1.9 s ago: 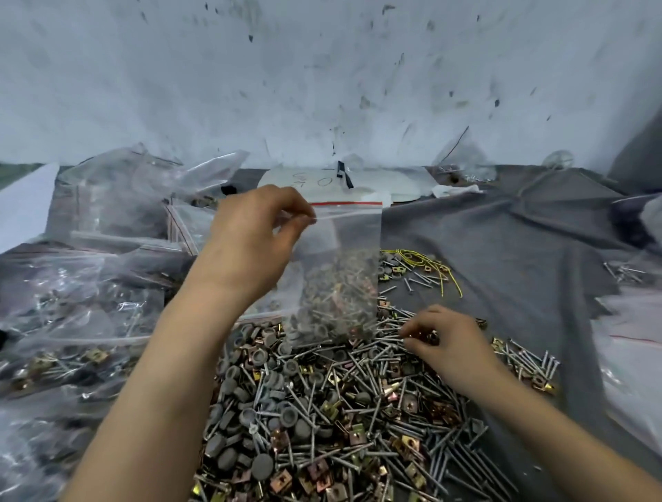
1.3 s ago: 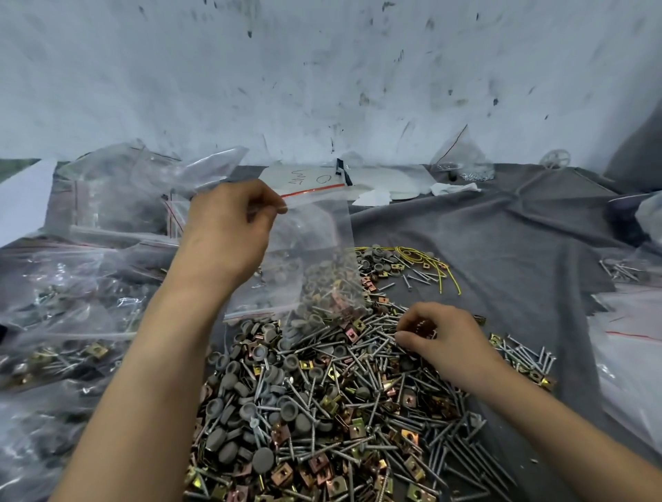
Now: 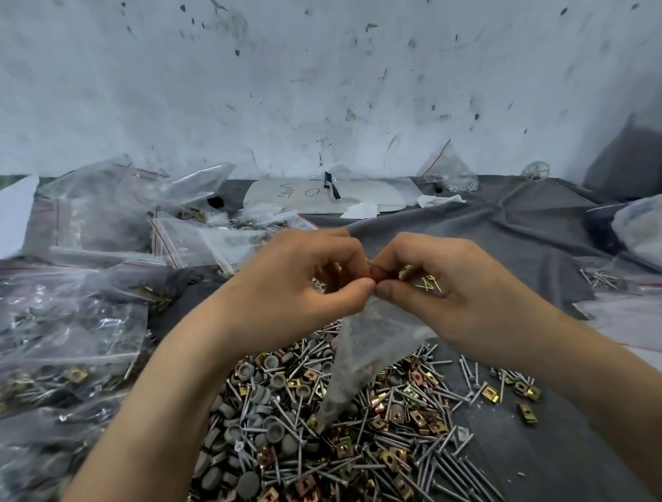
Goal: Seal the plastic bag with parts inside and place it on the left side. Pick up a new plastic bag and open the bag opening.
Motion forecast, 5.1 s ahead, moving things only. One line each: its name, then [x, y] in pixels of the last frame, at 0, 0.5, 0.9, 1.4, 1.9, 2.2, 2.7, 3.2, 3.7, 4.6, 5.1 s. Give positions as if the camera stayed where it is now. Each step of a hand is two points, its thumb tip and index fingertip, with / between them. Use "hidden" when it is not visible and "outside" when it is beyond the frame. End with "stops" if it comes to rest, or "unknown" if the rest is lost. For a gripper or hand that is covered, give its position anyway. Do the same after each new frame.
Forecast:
zip bag filled with grey caps and hardware: [367, 342] [367, 335] [361, 331] [359, 334] [376, 348] [383, 355] [392, 374] [366, 383] [369, 370] [259, 214] [246, 181]
left hand: [376, 285]/[364, 298] [373, 273]/[357, 289] [374, 268]/[363, 281] [367, 268]/[354, 280] [385, 281]/[360, 302] [387, 289]/[368, 313] [412, 299]/[383, 323] [409, 312]/[392, 339] [408, 307]/[382, 329] [201, 172]/[224, 176] [325, 231]/[320, 186]
right hand: [365, 289]/[369, 289] [368, 287]/[371, 280] [375, 280]/[379, 274] [377, 284]/[396, 292] [390, 291]/[431, 312] [408, 289]/[434, 317] [395, 293]/[419, 332] [402, 311]/[413, 331] [408, 306]/[412, 320] [534, 304]/[541, 319] [556, 341]/[558, 339]

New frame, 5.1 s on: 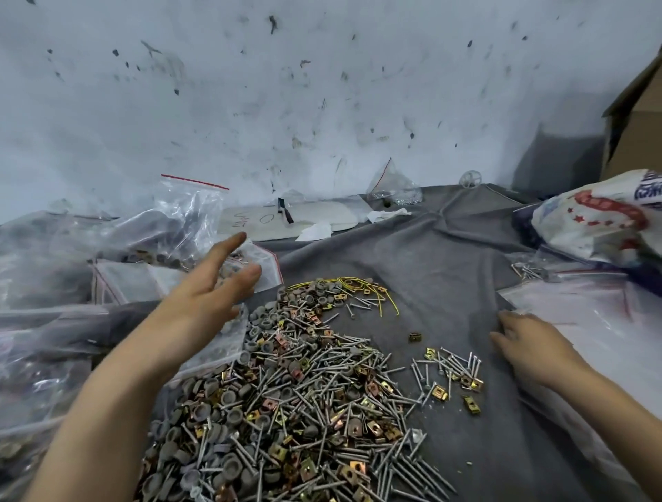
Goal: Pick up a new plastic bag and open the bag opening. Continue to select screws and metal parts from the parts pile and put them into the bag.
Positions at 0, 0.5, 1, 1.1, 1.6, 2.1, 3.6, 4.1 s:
clear zip bag with red seal: hidden [455, 267] [334, 265] [333, 295] [311, 335] [312, 341] [303, 324] [287, 278]
left hand: [258, 266]/[254, 222] [327, 289]/[304, 240] [305, 304]/[316, 304] [302, 295]/[306, 310] [321, 299]/[292, 312] [329, 305]/[320, 303] [293, 290]/[289, 283] [282, 280]/[280, 282]
right hand: [492, 333]/[495, 332] [494, 230]/[492, 219] [374, 210]/[367, 206] [364, 235]/[364, 232] [303, 307]/[302, 290] [305, 293]/[312, 287] [360, 347]/[360, 337] [354, 351]/[349, 339]

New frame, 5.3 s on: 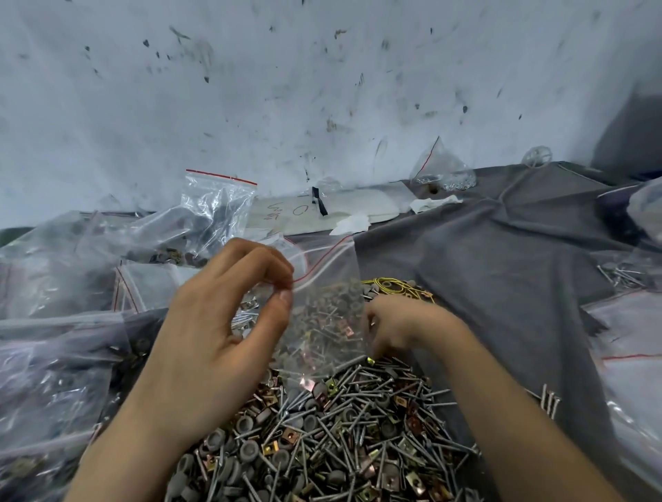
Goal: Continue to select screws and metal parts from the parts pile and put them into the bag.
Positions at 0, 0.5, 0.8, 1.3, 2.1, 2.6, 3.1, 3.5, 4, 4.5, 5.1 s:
clear zip bag with red seal: [323, 311] [325, 312] [329, 323] [320, 311] [318, 309] [320, 314] [309, 312] [307, 306] [318, 316] [317, 312] [310, 308]
long silver screw: hidden [365, 255] [317, 269] hidden hidden hidden hidden hidden hidden hidden hidden
left hand: [290, 289]/[297, 296] [302, 293]/[308, 300] [305, 296]/[312, 302] [291, 288]/[300, 288] [286, 288]/[294, 284] [292, 291]/[302, 289] [278, 283]/[290, 281] [267, 277]/[279, 272] [290, 292]/[303, 290] [286, 286]/[299, 282] [280, 282]/[291, 281]
right hand: [372, 356]/[362, 343] [361, 246]/[367, 239] [309, 251]/[318, 241] [357, 228]/[354, 238] [360, 259]/[363, 243] [289, 261]/[300, 258] [324, 205]/[315, 215] [368, 334]/[360, 329] [358, 254]/[360, 240] [332, 205]/[331, 211] [349, 345]/[349, 340]

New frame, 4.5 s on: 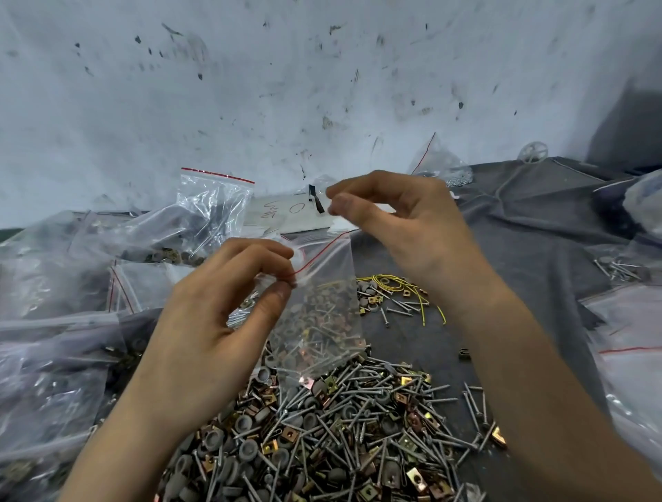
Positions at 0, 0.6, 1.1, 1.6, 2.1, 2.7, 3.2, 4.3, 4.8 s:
clear zip bag with red seal: [316, 308] [308, 305] [311, 306] [311, 306] [320, 316] [311, 304] [305, 303] [322, 324] [313, 308]
left hand: [284, 283]/[297, 278] [277, 279]/[288, 278] [281, 282]/[292, 279] [282, 283]/[294, 283] [294, 285]/[306, 288] [279, 279]/[296, 282] [275, 276]/[290, 280] [302, 295]/[314, 301] [283, 280]/[297, 284]
right hand: [329, 200]/[328, 207] [348, 342]/[347, 337] [354, 335]/[347, 329] [358, 284]/[355, 287] [292, 247]/[295, 261] [346, 265]/[338, 267] [339, 322]/[342, 328] [339, 245]/[329, 238] [344, 320]/[339, 320]

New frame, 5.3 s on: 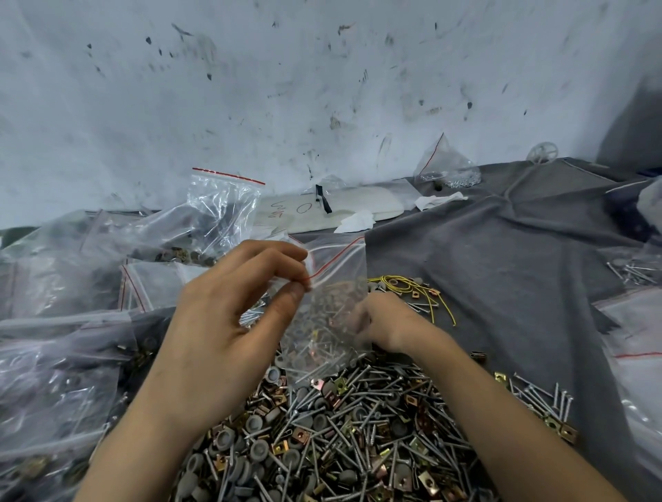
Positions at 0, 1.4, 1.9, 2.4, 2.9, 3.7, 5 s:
left hand: [298, 284]/[312, 283] [299, 285]/[314, 285] [299, 287]/[313, 292] [314, 292]/[323, 301] [310, 288]/[320, 297] [300, 283]/[313, 289] [306, 285]/[317, 294]
right hand: [356, 343]/[351, 336] [336, 324]/[330, 333] [345, 279]/[337, 276] [343, 240]/[347, 218] [349, 231]/[334, 220] [349, 336]/[351, 337] [337, 243]/[340, 228]

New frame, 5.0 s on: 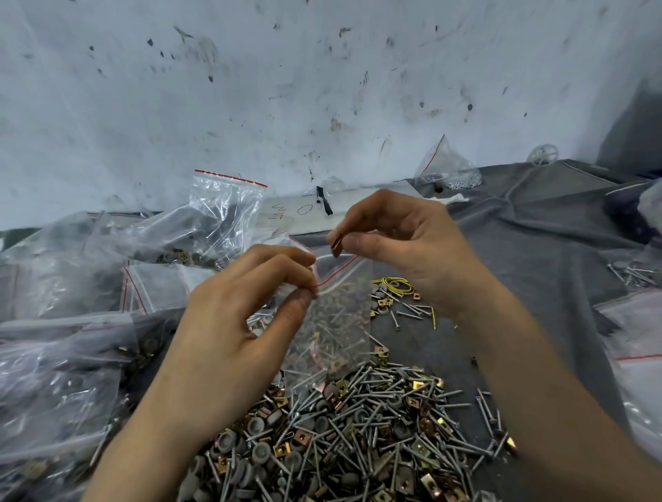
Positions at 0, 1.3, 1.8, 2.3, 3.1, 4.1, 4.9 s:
clear zip bag with red seal: [329, 323] [322, 311] [306, 315] [310, 320] [322, 348] [330, 366] [330, 340]
brass clip nut: hidden hidden hidden [320, 274] [321, 293] [313, 322] [314, 291]
copper-colored clip nut: hidden hidden hidden [327, 272] [326, 285] hidden [377, 246]
left hand: [309, 288]/[320, 297] [298, 284]/[311, 288] [296, 287]/[310, 259] [333, 295]/[325, 252] [332, 301]/[325, 281] [325, 331]/[309, 327] [305, 298]/[313, 294]
right hand: [339, 245]/[342, 231] [353, 319]/[350, 317] [351, 278]/[351, 268] [338, 273]/[327, 264] [324, 287]/[331, 274] [307, 334]/[315, 318] [370, 252]/[372, 246]

